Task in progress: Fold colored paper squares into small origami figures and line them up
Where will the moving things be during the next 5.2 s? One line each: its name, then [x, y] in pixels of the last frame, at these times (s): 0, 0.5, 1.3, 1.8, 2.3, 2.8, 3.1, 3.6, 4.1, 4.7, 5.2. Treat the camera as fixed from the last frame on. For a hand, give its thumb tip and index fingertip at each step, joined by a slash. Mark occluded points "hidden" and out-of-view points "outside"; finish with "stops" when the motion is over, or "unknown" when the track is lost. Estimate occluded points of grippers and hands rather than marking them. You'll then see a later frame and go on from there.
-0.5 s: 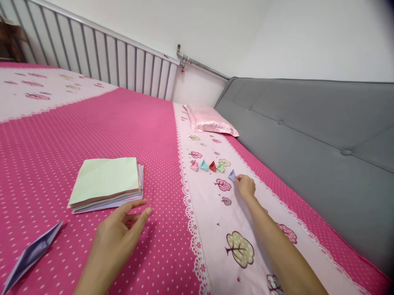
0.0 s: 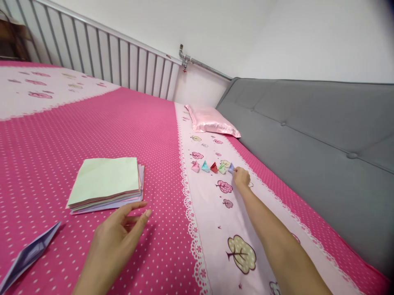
purple origami boat: [31, 254] [31, 254] [31, 254] [31, 254] [31, 254] [38, 251] [45, 245] [152, 214] [154, 228] stops
left hand: [152, 211]/[147, 205] [153, 213]/[148, 205] outside outside [21, 235]/[5, 231] [35, 256]/[41, 258] [37, 246]/[47, 251] [150, 215]/[156, 206] [157, 221]/[162, 209] [156, 224]/[160, 208] [156, 219]/[157, 207]

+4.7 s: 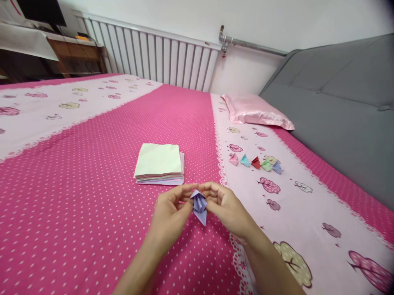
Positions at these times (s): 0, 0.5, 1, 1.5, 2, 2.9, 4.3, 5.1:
purple origami boat: [199, 206] [200, 205] [201, 205] [200, 203] [195, 201] [178, 190] hidden [287, 166]
left hand: [200, 200]/[202, 188] [200, 196]/[199, 186] [201, 194]/[199, 187] [204, 200]/[203, 193] [196, 195]/[193, 185] [187, 195]/[180, 183] [195, 191]/[186, 183] [195, 191]/[185, 184]
right hand: [200, 201]/[195, 190] [199, 196]/[196, 192] [199, 198]/[198, 192] [201, 196]/[204, 196] [198, 197]/[201, 187] [186, 212]/[184, 207] unknown

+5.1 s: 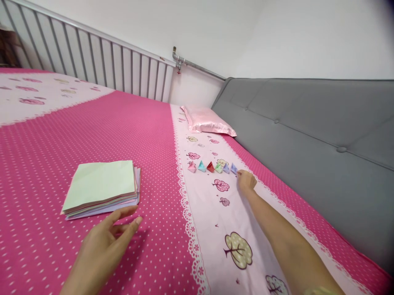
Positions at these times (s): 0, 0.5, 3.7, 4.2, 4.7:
pale green paper sheet: [101, 183] [101, 183] [94, 188] [96, 188] [87, 198]
right hand: [237, 174]/[240, 172] [239, 170]/[243, 168] [117, 194]/[112, 196] [118, 191]/[115, 197] [131, 210]/[123, 206]

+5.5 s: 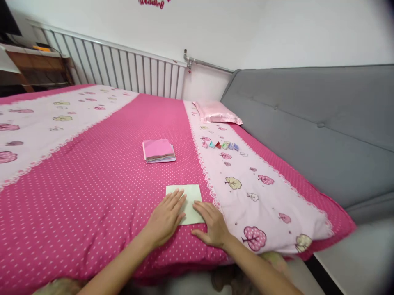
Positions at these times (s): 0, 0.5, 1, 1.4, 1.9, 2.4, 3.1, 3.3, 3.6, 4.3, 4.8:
left hand: [184, 213]/[187, 198] [186, 224]/[185, 202] [183, 235]/[178, 199] [174, 228]/[176, 200] [169, 207]/[175, 202] [173, 211]/[171, 218] [179, 212]/[185, 205] [184, 218]/[191, 207] [187, 222]/[187, 203] [180, 221]/[167, 193] [174, 208]/[171, 214]
right hand: [192, 232]/[193, 205] [199, 214]/[197, 194] [190, 211]/[192, 191] [208, 233]/[201, 195] [202, 204]/[198, 200] [202, 204]/[202, 207] [199, 202]/[197, 192] [187, 219]/[182, 200] [187, 220]/[186, 198] [194, 214]/[195, 190] [205, 201]/[194, 196]

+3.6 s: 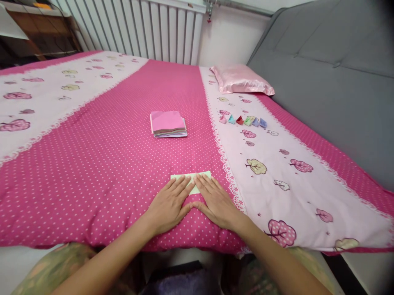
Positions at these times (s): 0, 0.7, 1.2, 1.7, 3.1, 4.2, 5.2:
pale green paper sheet: [191, 182] [192, 183] [192, 181] [179, 188] [181, 189] [191, 197] [190, 214]
left hand: [194, 206]/[196, 184] [186, 203]/[172, 171] [178, 191]/[175, 196] [181, 189]/[187, 183] [193, 199]/[197, 201] [189, 195]/[197, 198] [197, 207]/[200, 208]
right hand: [194, 203]/[194, 179] [203, 197]/[206, 170] [217, 184]/[204, 177] [197, 205]/[188, 202] [198, 199]/[207, 199] [198, 195]/[198, 196] [201, 194]/[200, 197]

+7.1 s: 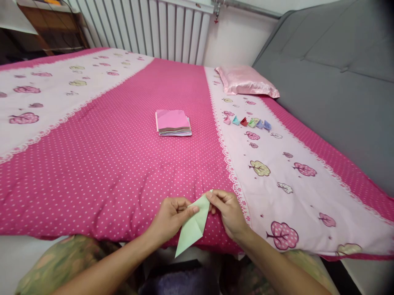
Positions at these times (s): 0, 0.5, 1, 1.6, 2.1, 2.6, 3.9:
pale green paper sheet: [194, 221] [191, 212] [193, 204] [203, 201] [203, 203] [200, 198] [195, 192]
left hand: [201, 207]/[195, 218] [195, 198]/[191, 207] [195, 198]/[196, 196] [200, 207]/[198, 197] [196, 201]/[186, 179] [192, 193]/[181, 188] [190, 196]/[184, 188]
right hand: [206, 193]/[208, 207] [196, 210]/[196, 197] [196, 208]/[199, 192] [201, 201]/[197, 195] [203, 205]/[197, 200] [204, 196]/[193, 203] [213, 188]/[217, 171]

